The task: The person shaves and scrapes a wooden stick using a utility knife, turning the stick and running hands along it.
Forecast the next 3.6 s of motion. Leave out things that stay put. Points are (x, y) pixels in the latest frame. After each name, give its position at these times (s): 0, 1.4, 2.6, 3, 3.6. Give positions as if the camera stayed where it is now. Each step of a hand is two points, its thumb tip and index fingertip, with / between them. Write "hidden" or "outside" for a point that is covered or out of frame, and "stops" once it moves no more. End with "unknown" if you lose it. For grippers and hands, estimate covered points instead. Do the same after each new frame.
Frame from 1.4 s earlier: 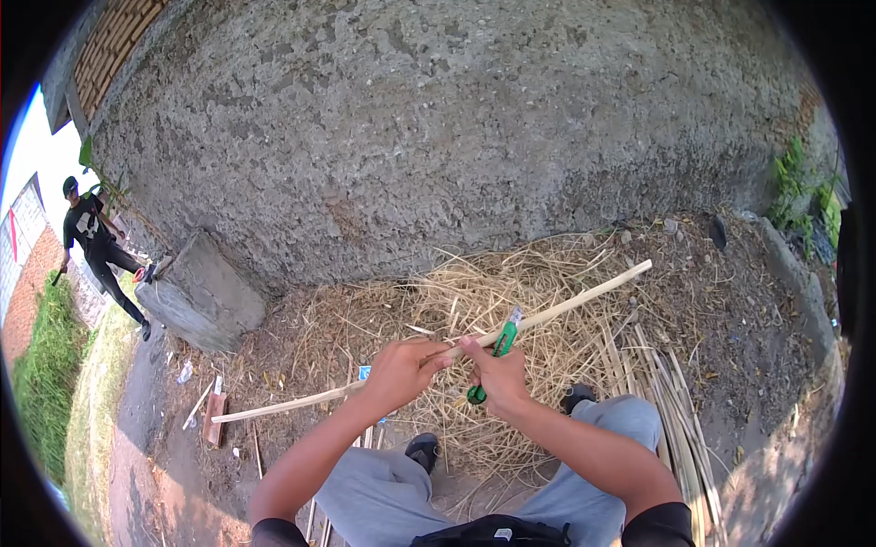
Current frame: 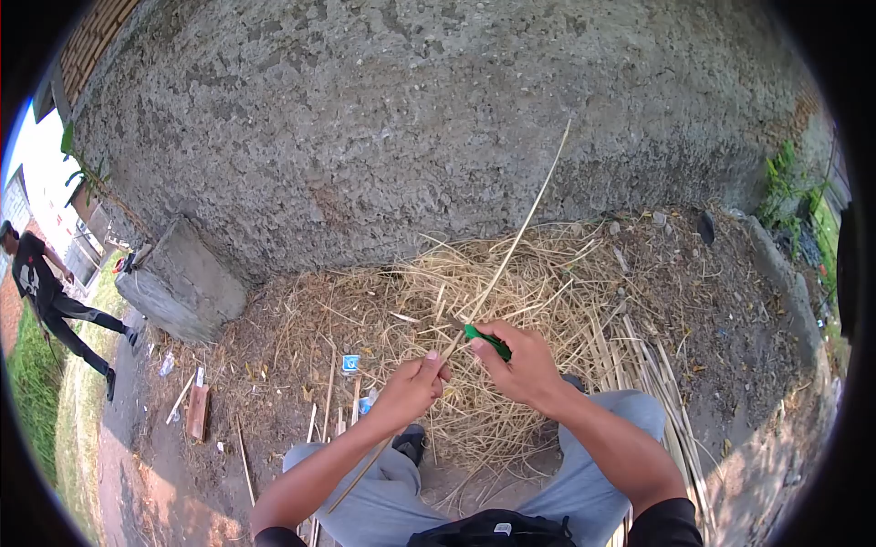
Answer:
long flat bamboo stick: (460, 335) (448, 358) hidden hidden (445, 389)
green utility knife: (486, 342) (469, 370) hidden hidden (466, 427)
left hand: (438, 355)/(446, 383) (427, 402)/(430, 415) unknown
right hand: (478, 344)/(479, 332) (463, 374)/(467, 365) unknown

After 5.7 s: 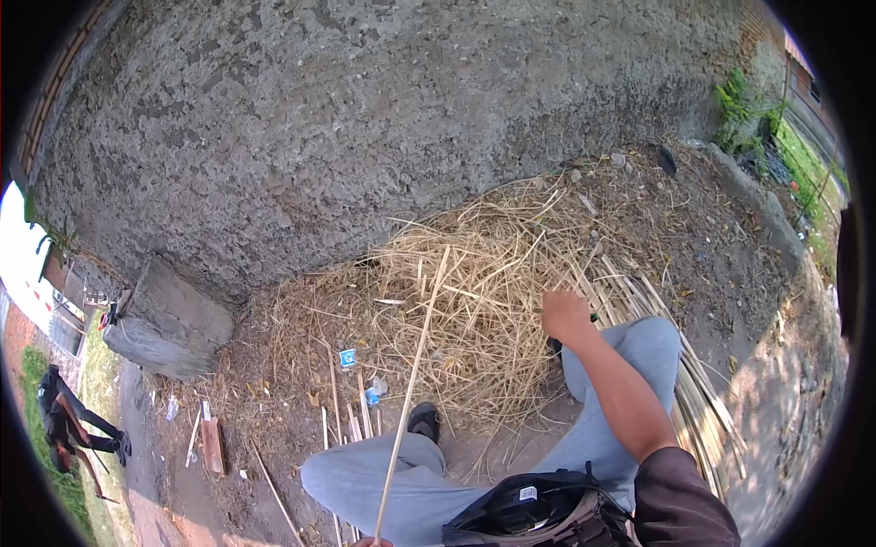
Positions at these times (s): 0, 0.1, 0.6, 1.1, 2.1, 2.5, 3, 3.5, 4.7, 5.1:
long flat bamboo stick: (400, 438) (407, 429) (424, 366) (437, 344) (441, 366) (450, 401) (432, 406) (411, 411) (517, 268) (561, 245)
green utility knife: (569, 315) (540, 312) (467, 388) (461, 396) (471, 348) (499, 309) (523, 306) (545, 303) (598, 256) (621, 252)
left hand: (371, 546)/(383, 542) (378, 528)/(394, 530) (407, 429)/(427, 440) (416, 411)/(437, 431) (419, 460)/(426, 475) (422, 507)/(423, 510) unknown
right hand: (542, 313)/(552, 309) (523, 314)/(532, 311) (457, 397)/(458, 386) (452, 404)/(452, 393) (461, 357)/(460, 346) (485, 312)/(486, 305) unknown

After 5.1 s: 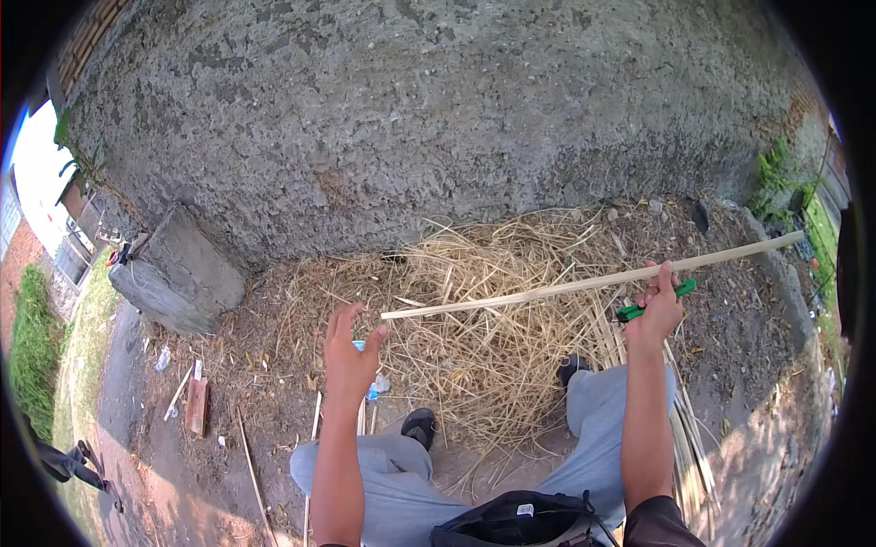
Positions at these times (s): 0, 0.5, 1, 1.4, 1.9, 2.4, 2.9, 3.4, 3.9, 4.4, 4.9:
long flat bamboo stick: (602, 282) (583, 304) (573, 296) (547, 283) (535, 278) (532, 280) (533, 284) (531, 284) (496, 268) (482, 306) (464, 332)
green utility knife: (657, 299) (669, 298) (669, 296) (652, 298) (647, 293) (644, 296) (642, 298) (633, 301) hidden hidden hidden
left hand: (383, 330)/(360, 306) (382, 332)/(366, 322) (340, 316)/(335, 308) (316, 310)/(311, 301) (295, 308)/(290, 299) (288, 307)/(289, 300) (289, 308)/(292, 297) (324, 306)/(333, 293) (262, 337)/(274, 330) stops
right hand: (669, 263)/(663, 263) (692, 280)/(686, 260) (692, 279)/(685, 254) (656, 258)/(652, 260) (647, 259)/(639, 253) (642, 263)/(635, 259) (641, 264)/(633, 263) (625, 267)/(622, 274) (593, 510)/(601, 511) outside outside

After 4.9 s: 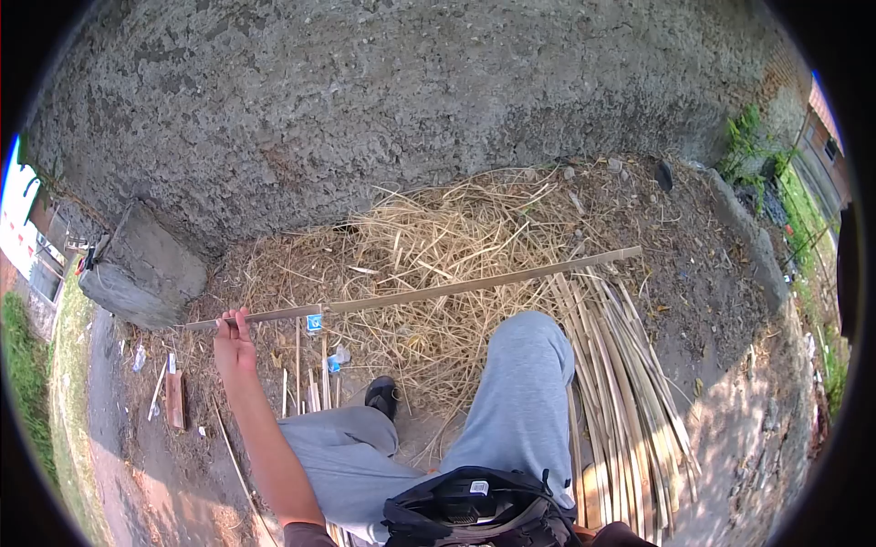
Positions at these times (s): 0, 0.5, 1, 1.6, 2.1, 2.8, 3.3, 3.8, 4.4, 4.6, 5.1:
long flat bamboo stick: (408, 297) (395, 301) (407, 290) (404, 295) (396, 299) (400, 299) (400, 299) (400, 277) (415, 234) (435, 239) (452, 243)
green utility knife: hidden hidden hidden hidden hidden hidden hidden hidden (515, 235) (524, 243) (548, 244)
left hand: (218, 319)/(227, 313) (219, 317)/(230, 312) (221, 318)/(231, 312) (225, 312)/(237, 305) (228, 309)/(241, 303) (228, 308)/(241, 303) (227, 309)/(240, 303) (224, 313)/(236, 306) (255, 297)/(269, 292) (262, 286)/(280, 285) (291, 282)/(297, 285)
right hand: (563, 520)/(571, 516) (553, 505)/(561, 500) (552, 494)/(559, 487) (555, 496)/(560, 487) (554, 494)/(558, 483) (557, 503)/(560, 490) (555, 495)/(560, 484) (607, 405)/(609, 412) (486, 227)/(489, 218) (509, 218)/(503, 216) (533, 215)/(530, 221)

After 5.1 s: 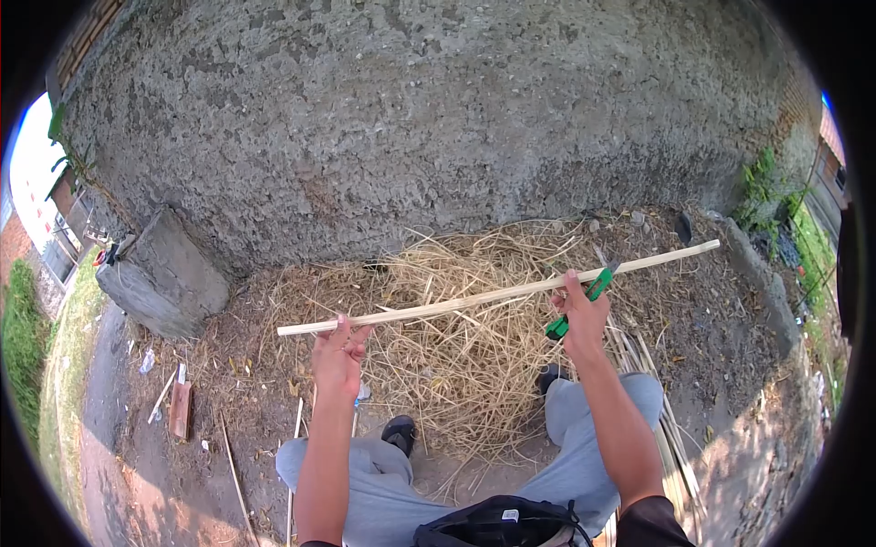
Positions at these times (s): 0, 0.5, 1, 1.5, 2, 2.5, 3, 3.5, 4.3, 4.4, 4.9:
long flat bamboo stick: (498, 294) (497, 306) (481, 315) (461, 315) (384, 334) (234, 217) (407, 300) (460, 352) (458, 369) (455, 375) (452, 378)
green utility knife: (584, 299) (567, 304) (560, 310) (552, 317) (493, 352) (523, 328) (513, 327) (498, 348) (498, 361) stops
left hand: (336, 318)/(339, 321) (427, 338)/(414, 320) (415, 343)/(419, 339) (432, 348)/(429, 348) (444, 330)/(456, 324) (272, 276)/(287, 281) (371, 337)/(375, 365) (445, 367)/(450, 389) (450, 383)/(452, 400) (449, 383)/(454, 400) (448, 387)/(446, 400)
right hand: (573, 272)/(569, 277) (555, 284)/(550, 287) (545, 291)/(540, 283) (546, 289)/(536, 299) (483, 324)/(472, 337) (502, 311)/(492, 323) (506, 325)/(507, 300) (491, 350)/(493, 339) (493, 359)/(499, 356) stops

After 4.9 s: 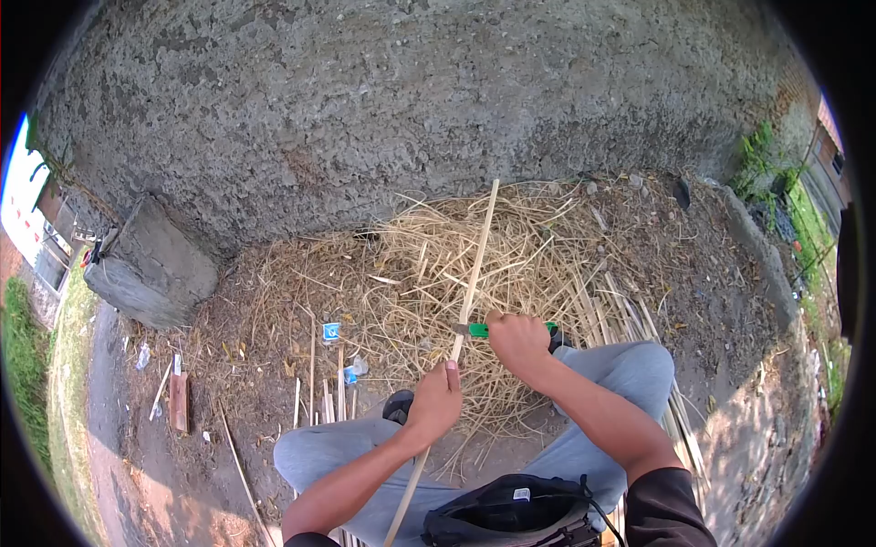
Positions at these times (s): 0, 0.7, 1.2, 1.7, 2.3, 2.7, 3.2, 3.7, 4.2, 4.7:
long flat bamboo stick: (456, 353) (453, 357) (455, 345) (454, 351) (458, 336) (456, 331) (455, 337) (452, 350) (467, 328) (464, 329)
green utility knife: (501, 330) (496, 325) (498, 321) (501, 312) (495, 322) (498, 322) (496, 322) (557, 254) (502, 332) (496, 332)
left hand: (453, 364)/(450, 377) (450, 366)/(452, 382) (448, 361)/(449, 376) (445, 350)/(451, 371) (452, 349)/(457, 369) (449, 352)/(456, 371) (445, 352)/(458, 371) (446, 364)/(451, 381) (452, 358)/(459, 362) (451, 360)/(456, 358)
right hand: (500, 329)/(503, 327) (497, 320)/(499, 317) (497, 317)/(500, 314) (499, 307)/(502, 309) (481, 332)/(487, 316) (485, 328)/(482, 311) (484, 321)/(486, 314) (545, 256)/(545, 254) (493, 333)/(497, 325) (488, 338)/(489, 328)

